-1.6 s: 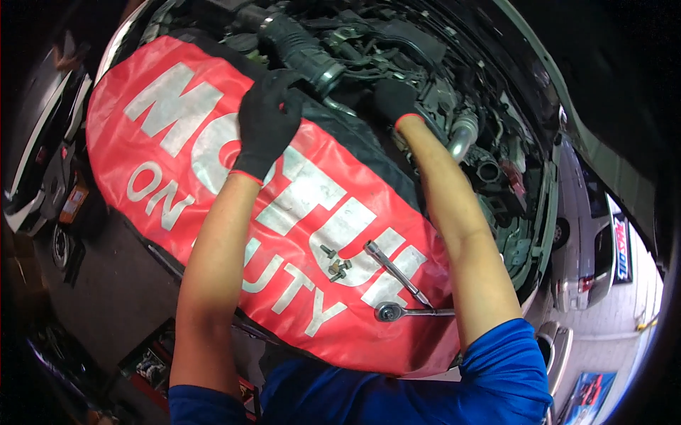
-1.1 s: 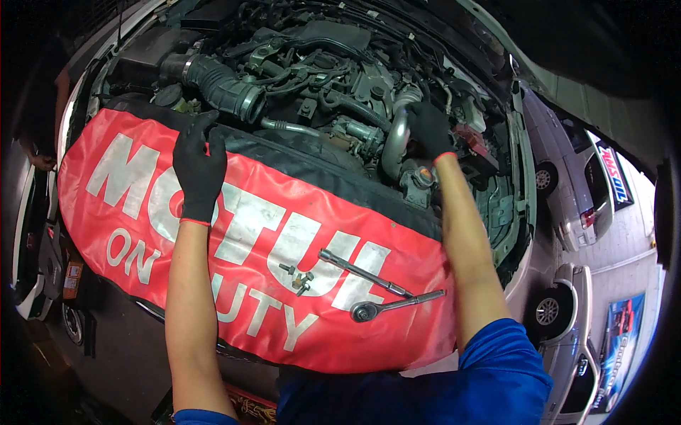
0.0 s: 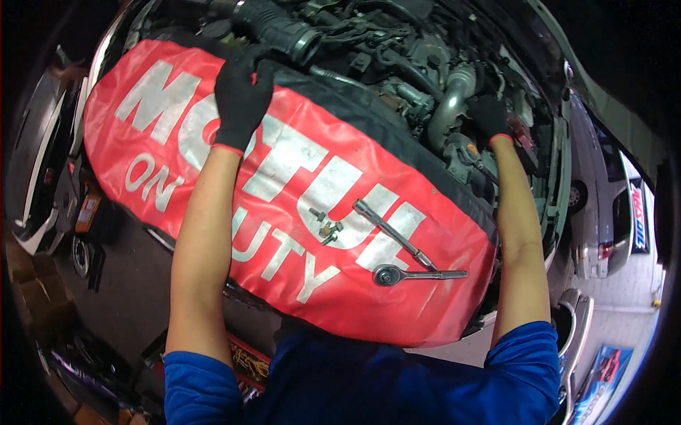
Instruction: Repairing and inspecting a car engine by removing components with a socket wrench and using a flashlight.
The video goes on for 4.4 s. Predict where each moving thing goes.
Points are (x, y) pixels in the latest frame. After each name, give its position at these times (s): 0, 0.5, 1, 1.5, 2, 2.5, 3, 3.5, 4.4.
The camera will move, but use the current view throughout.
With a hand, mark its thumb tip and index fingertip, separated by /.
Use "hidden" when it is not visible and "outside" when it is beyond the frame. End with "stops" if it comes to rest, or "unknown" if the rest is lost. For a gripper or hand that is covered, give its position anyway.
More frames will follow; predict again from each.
left hand: (266, 63)/(266, 50) (265, 64)/(266, 49) (265, 63)/(267, 49) (265, 63)/(267, 49) (262, 63)/(262, 51) (254, 61)/(254, 50) (408, 311)/(406, 291) (414, 336)/(397, 321) (424, 333)/(413, 316)
right hand: (471, 106)/(473, 104) (471, 106)/(477, 110) (472, 104)/(477, 107) (366, 202)/(359, 164) (329, 244)/(320, 225) (350, 260)/(351, 249) (539, 265)/(550, 255) (543, 232)/(547, 221) (543, 223)/(539, 216)

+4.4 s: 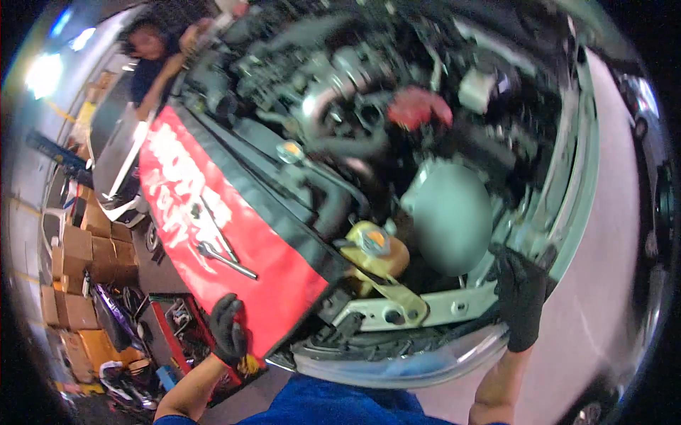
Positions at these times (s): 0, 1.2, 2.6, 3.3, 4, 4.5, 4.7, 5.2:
orange and black work light: hidden hidden hidden hidden (87, 25) hidden hidden (66, 51)
right hand: (501, 263)/(496, 248) (110, 174)/(98, 141) unknown

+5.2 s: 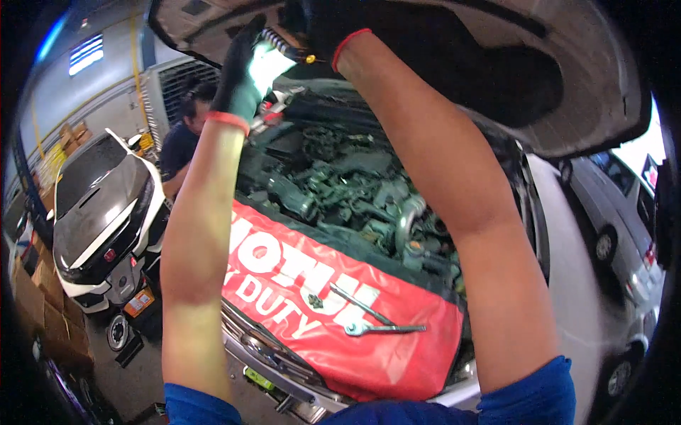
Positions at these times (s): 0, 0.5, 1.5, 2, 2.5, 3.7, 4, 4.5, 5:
orange and black work light: (283, 46) (390, 193) (498, 243) (478, 252) (495, 231) (494, 213) (490, 224) (505, 216) (506, 239)
left hand: (258, 27)/(273, 25) (383, 196)/(392, 192) (497, 241)/(495, 242) (452, 256)/(450, 246) (491, 311)/(477, 299) (501, 350)/(500, 341) (505, 350)/(502, 343) (497, 357)/(493, 351) (495, 354)/(489, 351)
right hand: (271, 14)/(265, 21) (457, 155)/(439, 139) (507, 230)/(501, 204) (499, 244)/(495, 233) (510, 239)/(507, 227) (505, 224)/(507, 213) (497, 224)/(497, 216) (514, 228)/(516, 218) (509, 239)/(509, 231)

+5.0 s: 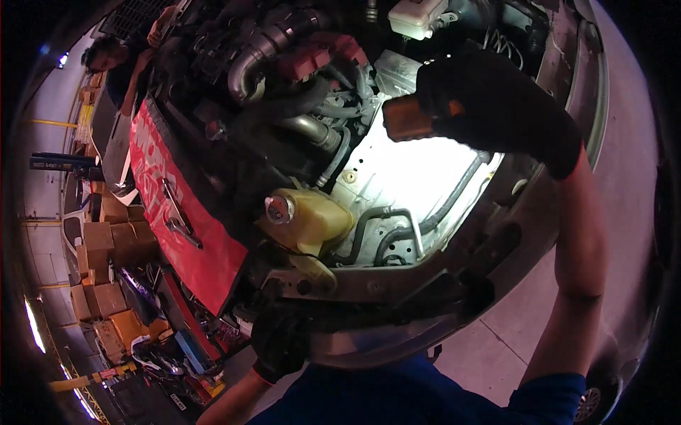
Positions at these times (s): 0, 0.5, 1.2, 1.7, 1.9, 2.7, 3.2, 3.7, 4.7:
orange and black work light: (415, 117) (352, 101) (336, 67) (380, 79) (379, 125) (353, 54) outside outside (237, 135)
left hand: (301, 330)/(300, 320) (302, 335)/(296, 316) (270, 314)/(269, 298) (271, 317)/(276, 303) (268, 315)/(275, 302) (278, 312)/(276, 296) (273, 312)/(276, 296) (267, 308)/(273, 290) (295, 302)/(286, 291)
right hand: (435, 116)/(431, 94) (386, 125)/(393, 92) (414, 90)/(392, 59) (436, 97)/(416, 66) (443, 130)/(420, 104) (430, 82)/(417, 59) outside outside (300, 149)/(267, 127)

